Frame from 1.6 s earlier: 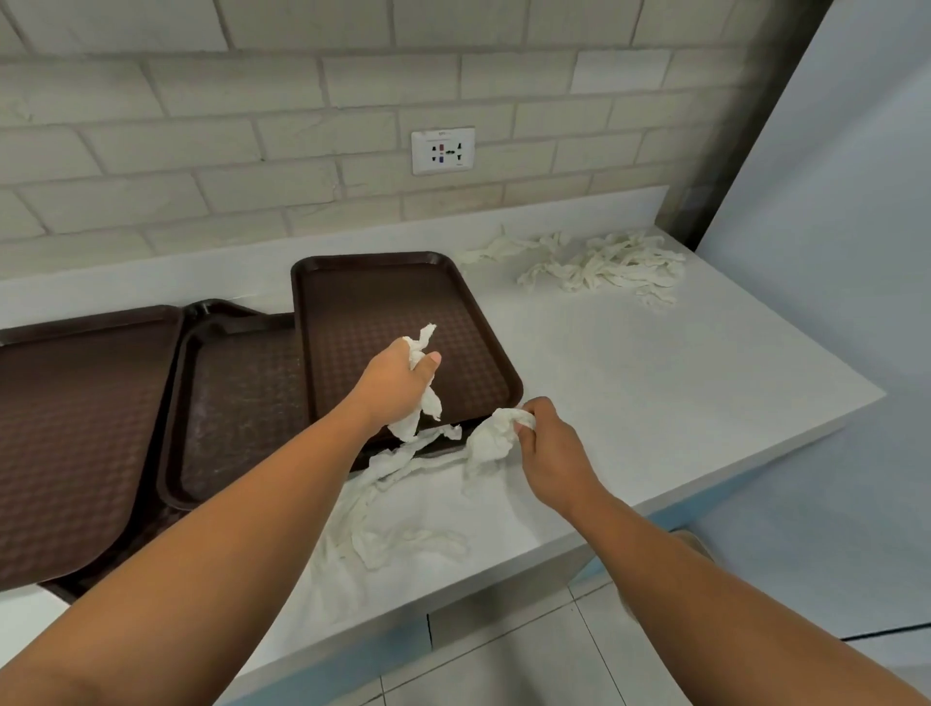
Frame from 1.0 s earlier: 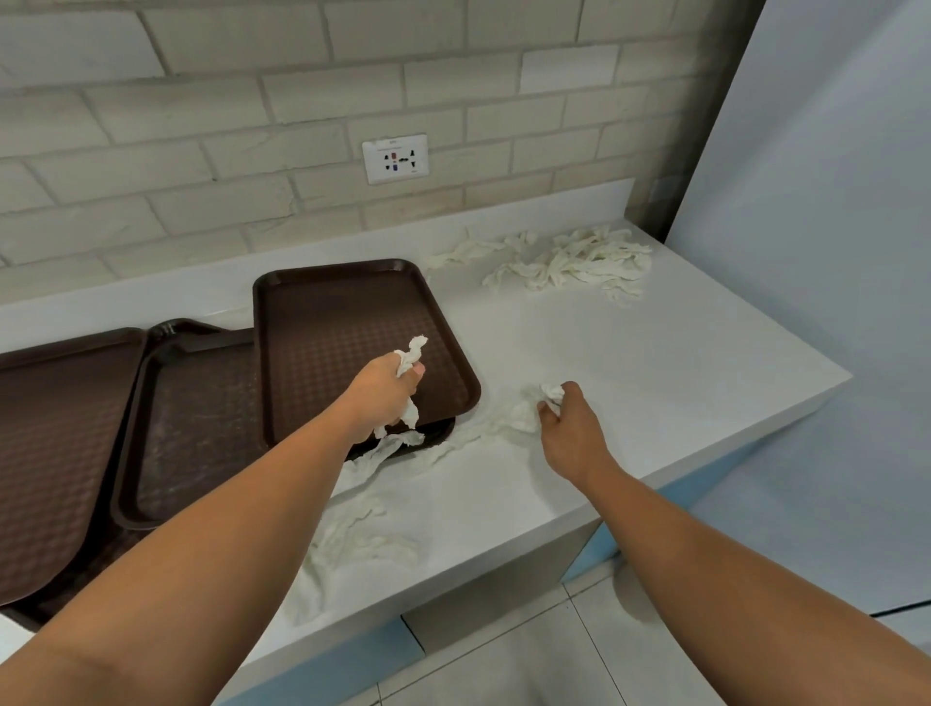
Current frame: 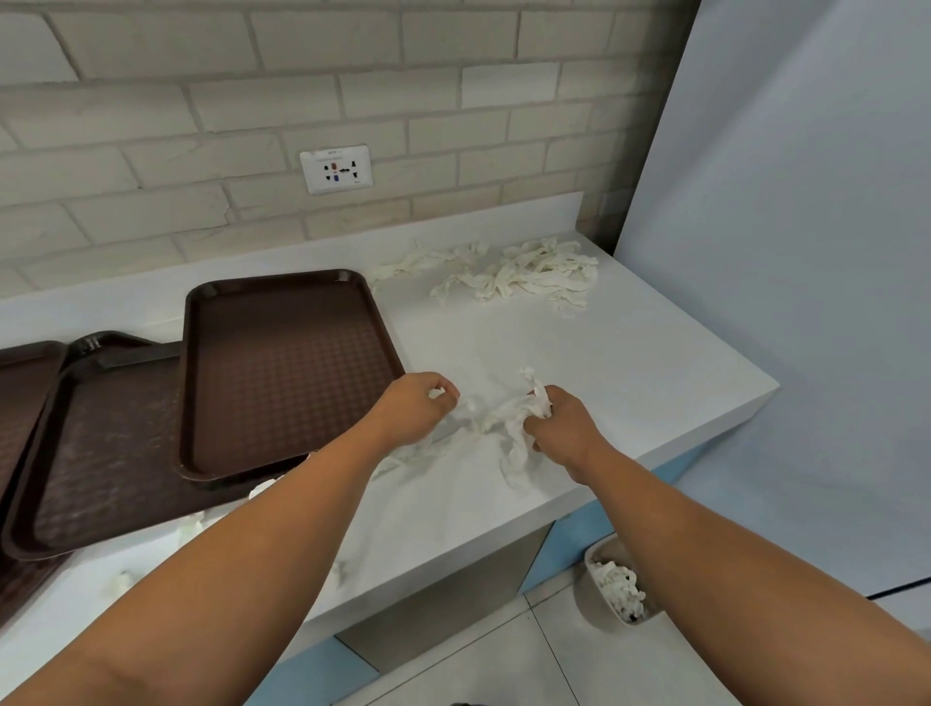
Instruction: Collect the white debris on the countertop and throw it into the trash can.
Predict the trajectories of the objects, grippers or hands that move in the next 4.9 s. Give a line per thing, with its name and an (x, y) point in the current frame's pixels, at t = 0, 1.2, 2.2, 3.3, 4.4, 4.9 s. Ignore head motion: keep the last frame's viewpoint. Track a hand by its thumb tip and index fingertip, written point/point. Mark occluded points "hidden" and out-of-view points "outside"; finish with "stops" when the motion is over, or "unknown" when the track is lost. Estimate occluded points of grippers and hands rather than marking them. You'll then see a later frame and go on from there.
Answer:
crumpled white tissue: (438, 393) (478, 385) (695, 498) (628, 590) hidden hidden
crumpled white tissue: (519, 418) (599, 382) (838, 475) (708, 635) hidden hidden
left hand: (454, 394)/(460, 400) (489, 379)/(493, 388) (757, 448)/(726, 472) (638, 567)/(640, 566) (643, 563)/(641, 556) (752, 512)/(741, 485)
right hand: (524, 419)/(523, 412) (606, 388)/(602, 379) (808, 451)/(840, 488) (715, 631)/(708, 633) (677, 596)/(679, 585) (774, 534)/(782, 519)

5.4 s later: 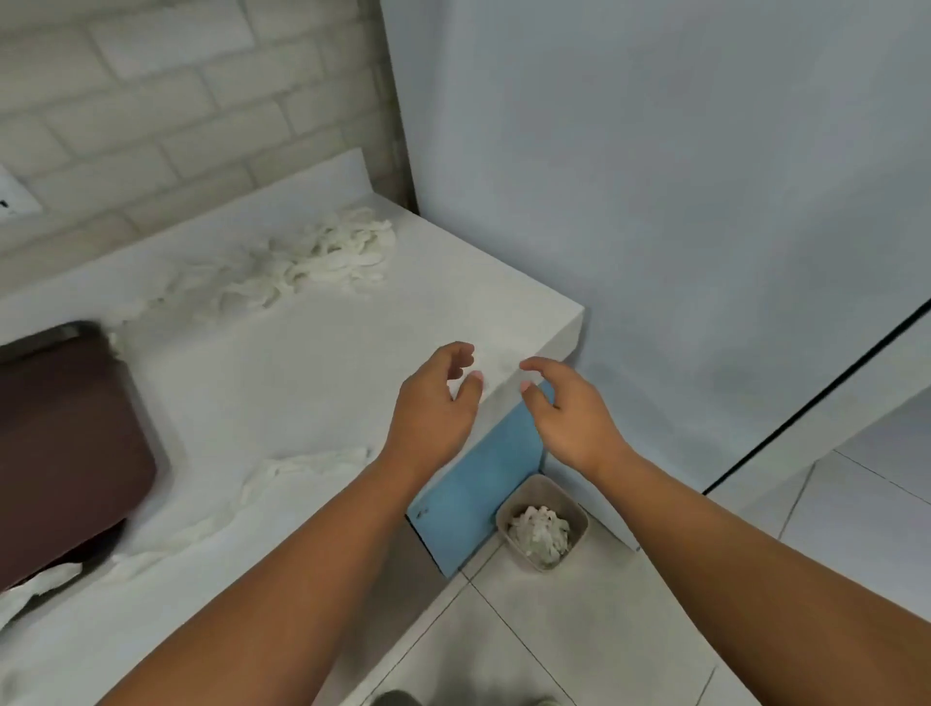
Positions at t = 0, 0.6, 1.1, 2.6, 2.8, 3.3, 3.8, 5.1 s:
long white tissue strip: (244, 495) (244, 495) (227, 478) hidden (242, 542) (313, 446) (472, 416) hidden
twisted white tissue strip: (32, 590) (32, 590) (32, 590) (57, 603) (26, 597) (47, 473) (289, 455) (491, 449)
left hand: (474, 372)/(472, 346) (218, 508)/(215, 481) (147, 512)/(147, 513) outside outside outside (251, 477)/(267, 455) (527, 422)/(517, 464)
right hand: (526, 383)/(520, 365) (282, 469)/(280, 431) (184, 473)/(174, 494) (95, 554)/(136, 580) (153, 540)/(169, 547) (285, 478)/(269, 485) (470, 436)/(460, 442) (598, 430)/(625, 466)

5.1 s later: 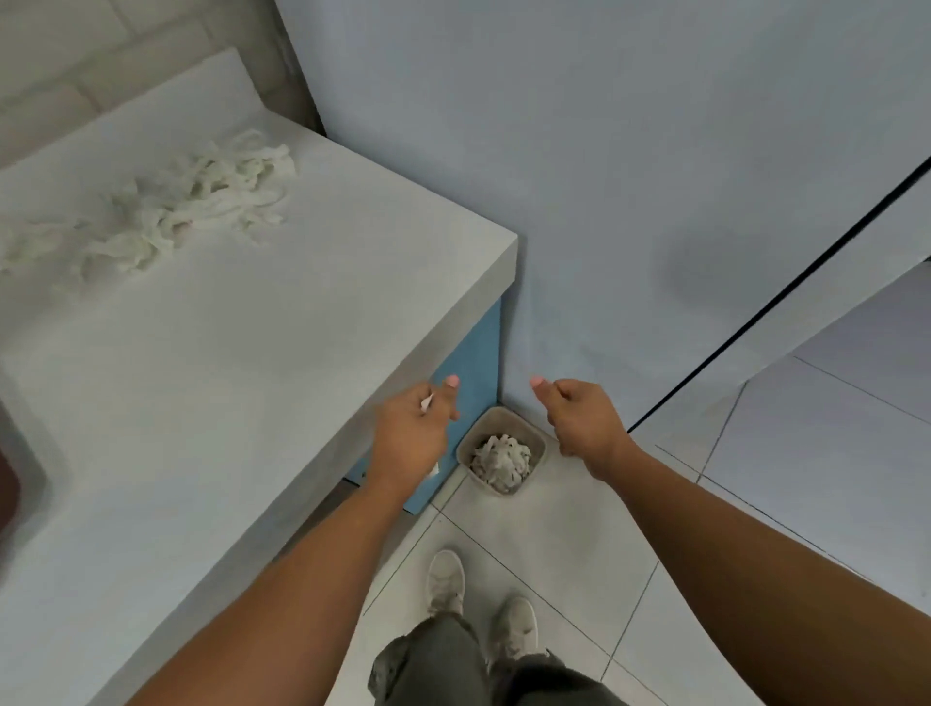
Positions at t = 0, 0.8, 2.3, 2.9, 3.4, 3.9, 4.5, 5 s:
small white tissue scrap: hidden hidden hidden hidden hidden hidden outside (25, 256)
left hand: (455, 377)/(449, 423) (497, 439)/(492, 457) (518, 418)/(516, 400) (517, 278)/(506, 235) (321, 251)/(300, 206) (124, 287)/(115, 258) outside (21, 256)/(20, 252)
right hand: (534, 375)/(562, 412) (559, 464)/(569, 485) (543, 428)/(547, 413) (550, 289)/(547, 245) (392, 220)/(383, 172) (221, 252)/(207, 221) (136, 249)/(122, 229) (110, 246)/(93, 231)

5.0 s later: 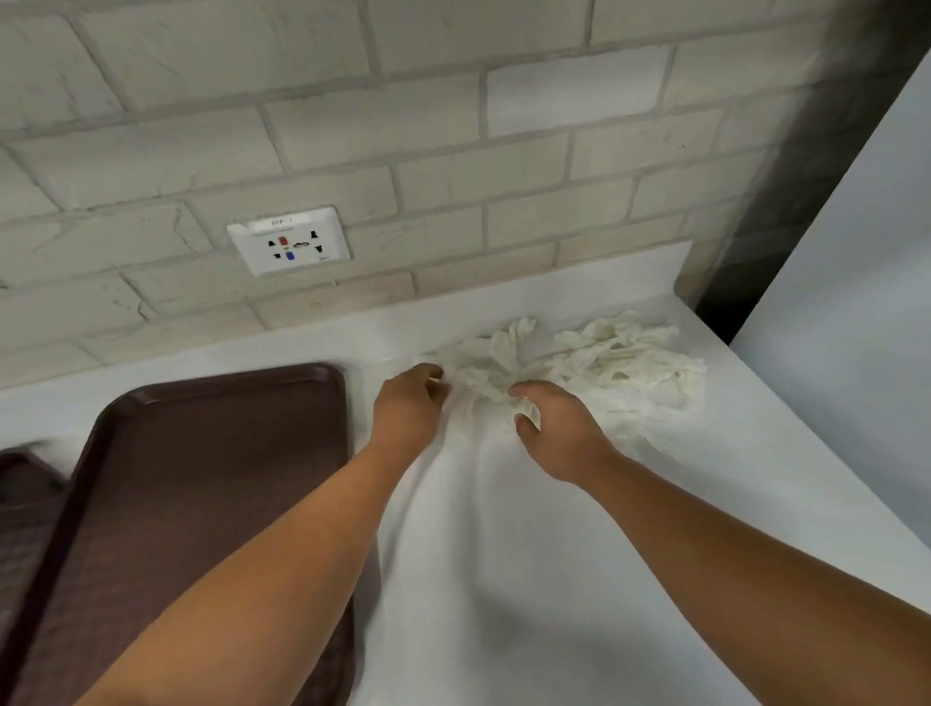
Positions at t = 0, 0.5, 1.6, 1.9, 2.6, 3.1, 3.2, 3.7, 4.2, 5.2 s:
small white tissue scrap: (441, 378) (433, 429) (463, 405) (438, 411) (445, 394) (541, 446) (600, 468) hidden hidden outside
small white tissue wad: (521, 408) (457, 411) (504, 424) (562, 447) (623, 497) (681, 543) (729, 536) hidden hidden hidden
left hand: (441, 381)/(437, 370) (448, 394)/(447, 401) (485, 407)/(489, 402) (449, 406)/(448, 396) (427, 386)/(451, 401) (569, 456)/(566, 452) (626, 480)/(634, 477) outside outside outside
right hand: (520, 417)/(509, 390) (446, 390)/(458, 385) (502, 385)/(497, 374) (544, 363)/(551, 411) (576, 399)/(580, 435) (650, 453)/(670, 485) (702, 486)/(717, 499) outside outside outside

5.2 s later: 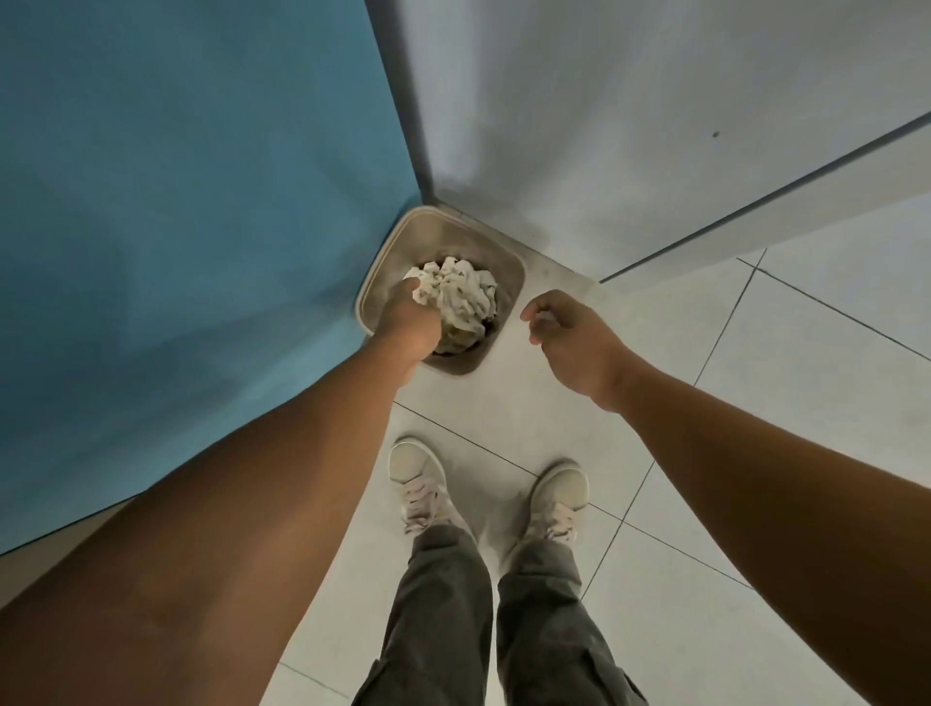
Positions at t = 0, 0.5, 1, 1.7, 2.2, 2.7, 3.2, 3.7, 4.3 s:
left hand: (425, 314)/(422, 278) (404, 330)/(399, 303) (422, 280)/(415, 219) unknown
right hand: (543, 323)/(522, 323) (466, 303)/(462, 268) (517, 288)/(508, 233) unknown

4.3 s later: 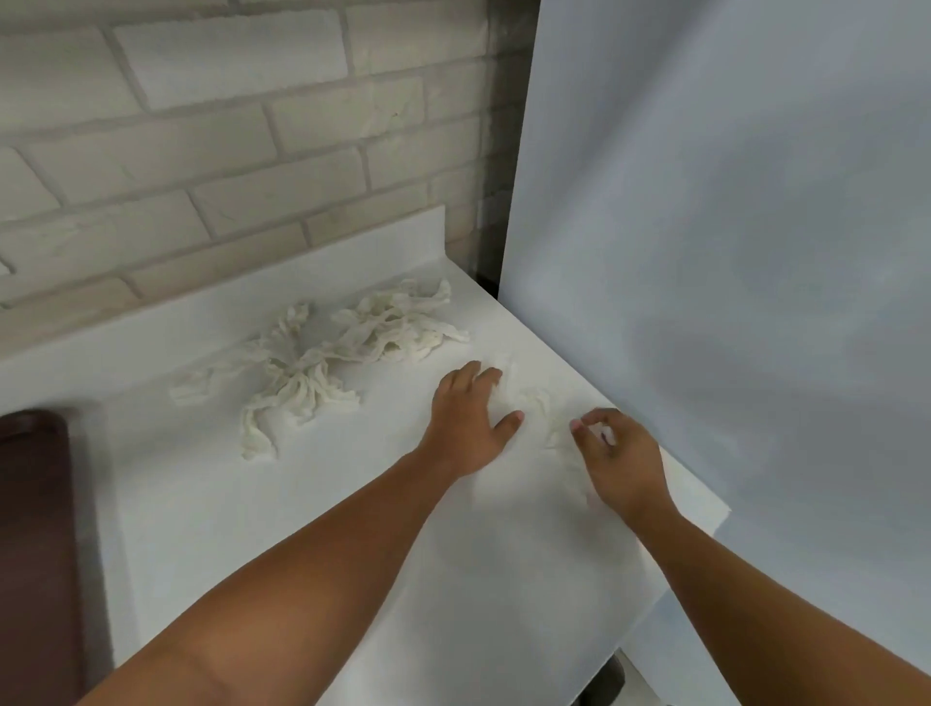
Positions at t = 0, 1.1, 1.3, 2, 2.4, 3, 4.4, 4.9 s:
torn white tissue piece: (589, 444) (725, 532) (798, 590) outside hidden hidden (597, 679) hidden
short white tissue strip: (505, 390) (535, 497) (532, 546) (606, 637) outside outside hidden hidden
left hand: (519, 416)/(497, 376) (522, 491)/(506, 520) (507, 506)/(502, 554) (593, 570)/(600, 585) (749, 692)/outside (619, 635)/(613, 676) (558, 633)/(553, 646) (645, 671)/(641, 642)
right hand: (574, 421)/(581, 427) (718, 526)/(696, 536) (762, 564)/(766, 597) outside outside outside (593, 679)/(596, 661) outside/(695, 675)

